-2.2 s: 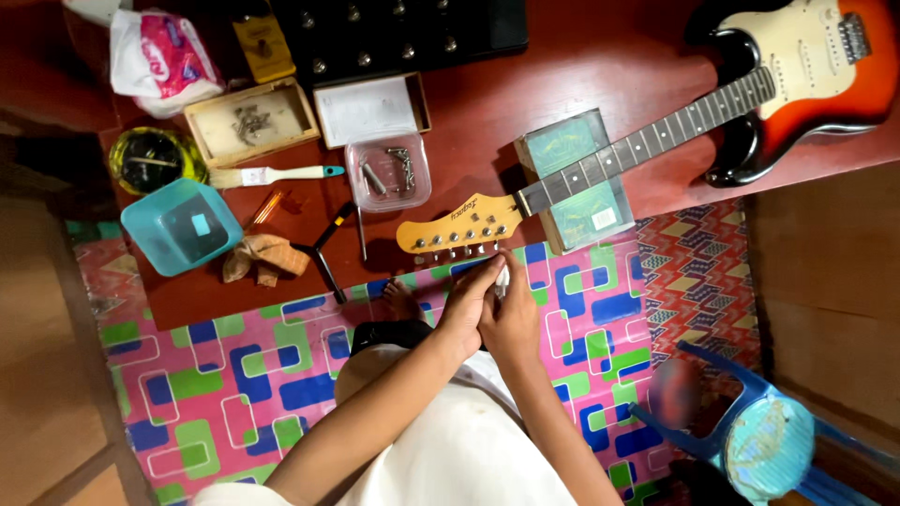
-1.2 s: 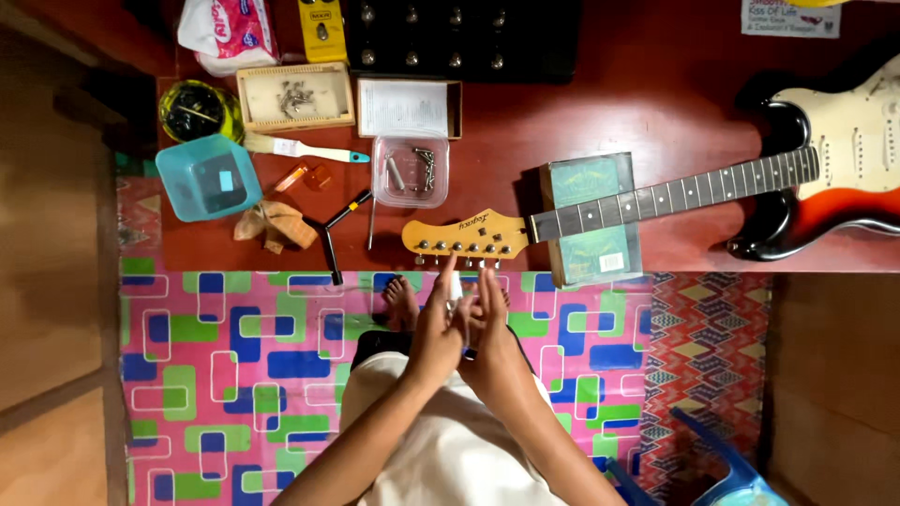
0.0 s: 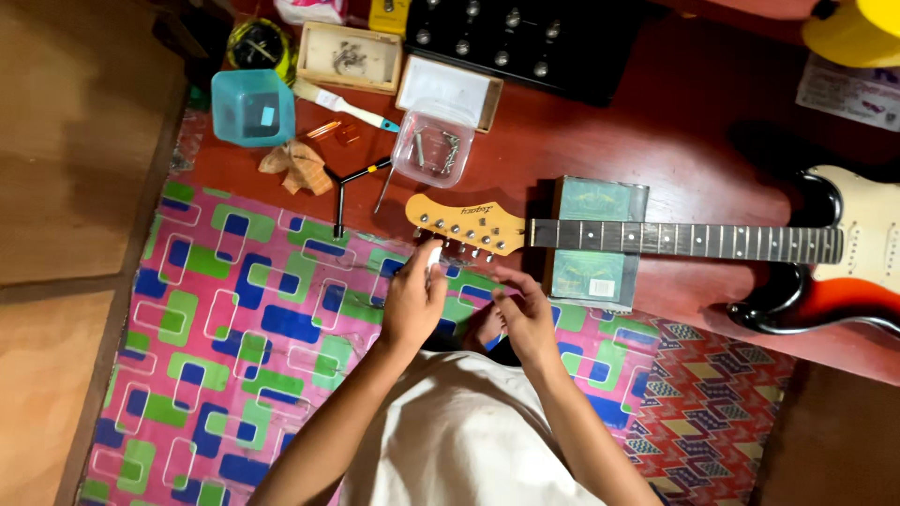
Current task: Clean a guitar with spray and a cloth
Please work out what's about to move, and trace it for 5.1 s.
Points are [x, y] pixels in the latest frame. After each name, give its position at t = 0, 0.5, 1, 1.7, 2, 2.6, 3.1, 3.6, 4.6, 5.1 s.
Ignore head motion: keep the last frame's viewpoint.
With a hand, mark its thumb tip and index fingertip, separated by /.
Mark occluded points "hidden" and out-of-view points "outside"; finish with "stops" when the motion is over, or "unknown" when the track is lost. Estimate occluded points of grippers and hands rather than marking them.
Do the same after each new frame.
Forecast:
small clear spray bottle with white top: [433, 261] [437, 266] hidden hidden hidden [280, 203] [247, 188] [281, 170] stops
tan cleaning cloth: [297, 166] [297, 166] [297, 166] [297, 166] [297, 166] [297, 166] [282, 171] [476, 220] [429, 212] [411, 220]
left hand: [437, 272]/[444, 246] [450, 261]/[450, 248] [449, 264]/[453, 245] [474, 240]/[476, 225] [492, 243]/[490, 221] [287, 215]/[274, 178] [248, 188]/[243, 174] [283, 173]/[271, 152] [278, 202]/[255, 182] [416, 208]/[427, 199]
right hand: [496, 293]/[496, 271] [487, 293]/[488, 273] [522, 287]/[522, 269] [554, 274]/[554, 255] [556, 272]/[554, 252] [351, 294]/[380, 202] [296, 194]/[307, 179] [465, 245]/[465, 226] [427, 256]/[428, 215] [407, 245]/[408, 245]

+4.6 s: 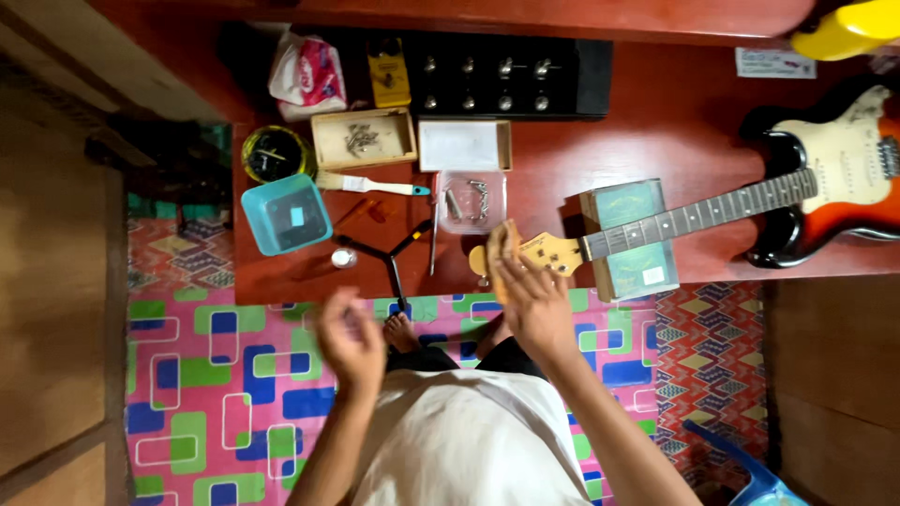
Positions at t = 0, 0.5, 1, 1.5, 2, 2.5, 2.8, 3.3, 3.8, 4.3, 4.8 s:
tan cleaning cloth: [501, 257] [487, 270] [500, 267] [486, 266] [483, 267] [482, 268] [482, 269] [494, 265] [491, 264] [502, 260] [504, 266]
clear plastic tub of metal parts: [471, 201] [471, 201] [471, 201] [472, 204] [468, 203] [457, 204] [425, 216] [489, 199] [496, 193] [499, 196] [528, 191]
left hand: [357, 294]/[334, 283] [482, 256]/[492, 245] [470, 285]/[469, 286] [464, 241]/[467, 230] [454, 236]/[462, 234] [451, 237]/[454, 235] [427, 252]/[430, 251] [482, 224]/[483, 226] [490, 227]/[490, 226] [497, 276]/[504, 261] [504, 208]/[493, 204]
right hand: [509, 297]/[499, 260] [493, 293]/[490, 293] [535, 275]/[532, 266] [507, 276]/[512, 269] [507, 279]/[510, 269] [502, 277]/[504, 268] [503, 277]/[506, 268] [507, 275]/[509, 267] [508, 276]/[509, 265] [516, 276]/[516, 265] [516, 278]/[513, 267]

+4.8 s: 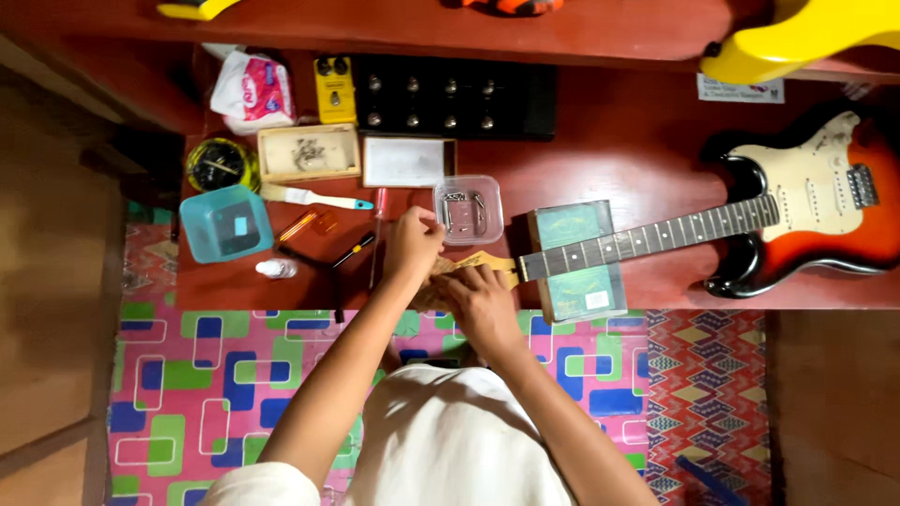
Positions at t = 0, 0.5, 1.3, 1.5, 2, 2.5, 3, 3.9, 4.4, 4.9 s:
tan cleaning cloth: [435, 284] [436, 293] [439, 284] [453, 281] [475, 280] [494, 285] [495, 277] [483, 276] [476, 286] [488, 349]
clear plastic tub of metal parts: [468, 209] [496, 172] stops
left hand: [442, 226]/[434, 221] [463, 195]/[444, 187] [438, 290]/[443, 290] [448, 294]/[456, 287] [469, 289]/[476, 287] [487, 293]/[490, 287] [481, 291]/[491, 277] [467, 281]/[483, 267] [469, 273]/[462, 266] [459, 293]/[456, 287]
right hand: [441, 296]/[439, 285] [434, 294]/[440, 287] [454, 298]/[455, 291] [466, 300]/[468, 290] [486, 298]/[485, 286] [499, 297]/[499, 292] [518, 293]/[507, 282] [496, 292]/[489, 279] [479, 278]/[493, 268] [464, 332]/[463, 312]

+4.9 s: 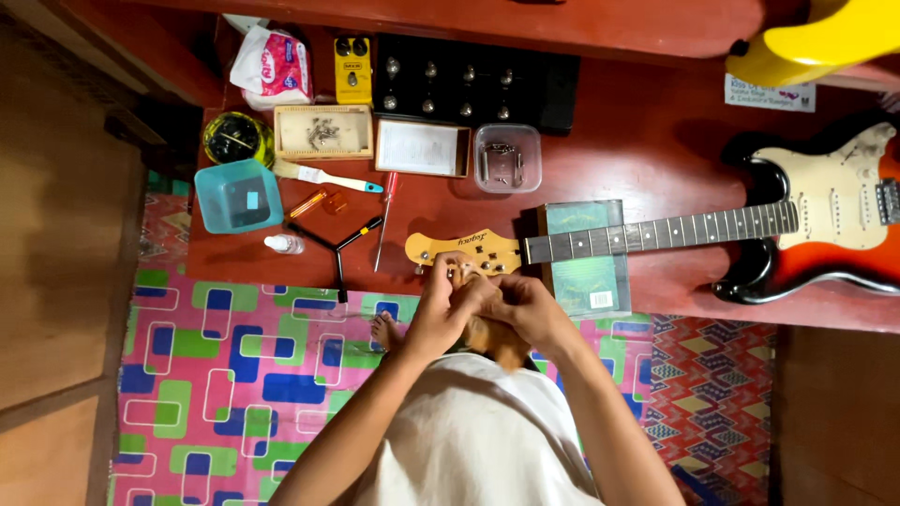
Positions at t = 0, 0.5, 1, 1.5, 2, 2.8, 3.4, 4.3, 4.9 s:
tan cleaning cloth: [492, 330] [494, 223] [419, 244] [464, 237] [463, 230] [430, 267] [410, 278] [424, 283] [435, 286]
left hand: [467, 273]/[465, 266] [474, 240]/[474, 241] [411, 243]/[416, 242] [444, 227]/[449, 228] [445, 229]/[443, 245] [420, 263]/[422, 259] [413, 268]/[402, 264] [416, 269]/[411, 271] [421, 274]/[419, 278]
right hand: [470, 312]/[470, 292] [534, 237]/[529, 230] [425, 248]/[423, 250] [480, 231]/[468, 222] [481, 245]/[471, 224] [426, 308]/[406, 291] [436, 289]/[429, 292] [427, 292]/[427, 286] [430, 288]/[443, 279]

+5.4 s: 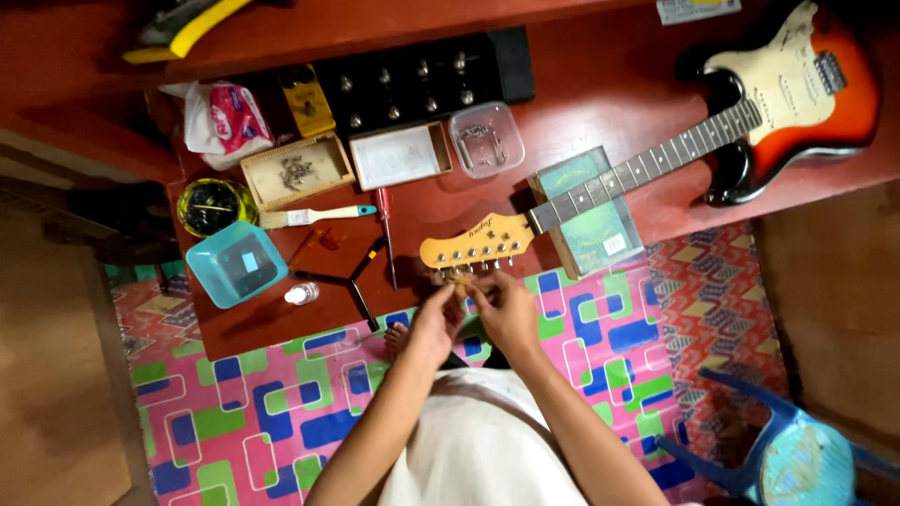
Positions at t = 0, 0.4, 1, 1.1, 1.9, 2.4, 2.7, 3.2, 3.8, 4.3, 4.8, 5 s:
tan cleaning cloth: [465, 287] [481, 281] [487, 284] [487, 289] [484, 293] [493, 283] [503, 280] [509, 276] [515, 265] [432, 265] [451, 240] [428, 237]
left hand: [455, 279]/[453, 286] [476, 263]/[468, 273] [465, 294]/[465, 308] [468, 292]/[468, 317] [470, 298]/[461, 291] [485, 272]/[482, 274] [480, 276]/[489, 286] [499, 275]/[501, 274] [514, 254]/[490, 262] [435, 269]/[425, 276] [443, 267]/[442, 256] [436, 260]/[433, 255]
right hand: [469, 292]/[474, 290] [481, 276]/[488, 279] [512, 295]/[514, 289] [512, 289]/[515, 282] [486, 288]/[497, 280] [499, 269]/[504, 264] [499, 282]/[510, 266] [519, 276]/[526, 267] [526, 260]/[529, 253] [458, 253]/[464, 251] [486, 248]/[485, 243] [555, 254]/[526, 199]

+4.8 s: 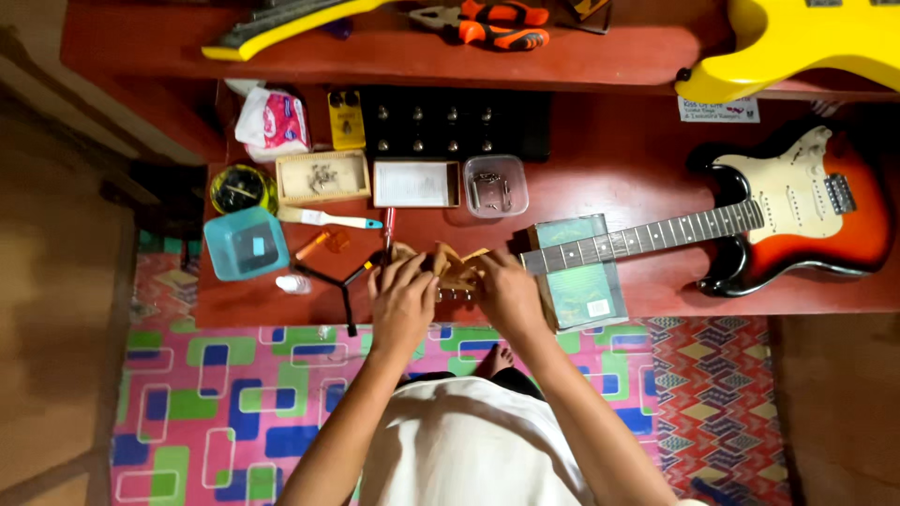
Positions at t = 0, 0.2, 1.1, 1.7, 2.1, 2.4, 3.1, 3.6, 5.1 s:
tan cleaning cloth: [444, 264] [424, 256] [523, 264] [655, 237] [775, 234] [844, 231] [865, 225] [760, 257] hidden
left hand: [431, 287]/[433, 277] [426, 279]/[425, 274] [563, 286]/[562, 281] [665, 289]/[677, 270] [787, 286]/[798, 247] [863, 284]/[872, 247] [878, 270]/[891, 236] [773, 298]/[773, 268] [267, 297]/[250, 276]
right hand: [475, 279]/[475, 274] [539, 299]/[521, 242] [559, 302]/[551, 244] [670, 261]/[684, 252] [789, 264]/[788, 260] [857, 262]/[854, 242] [885, 253]/[882, 233] [783, 282]/[777, 258] [289, 304]/[290, 258]

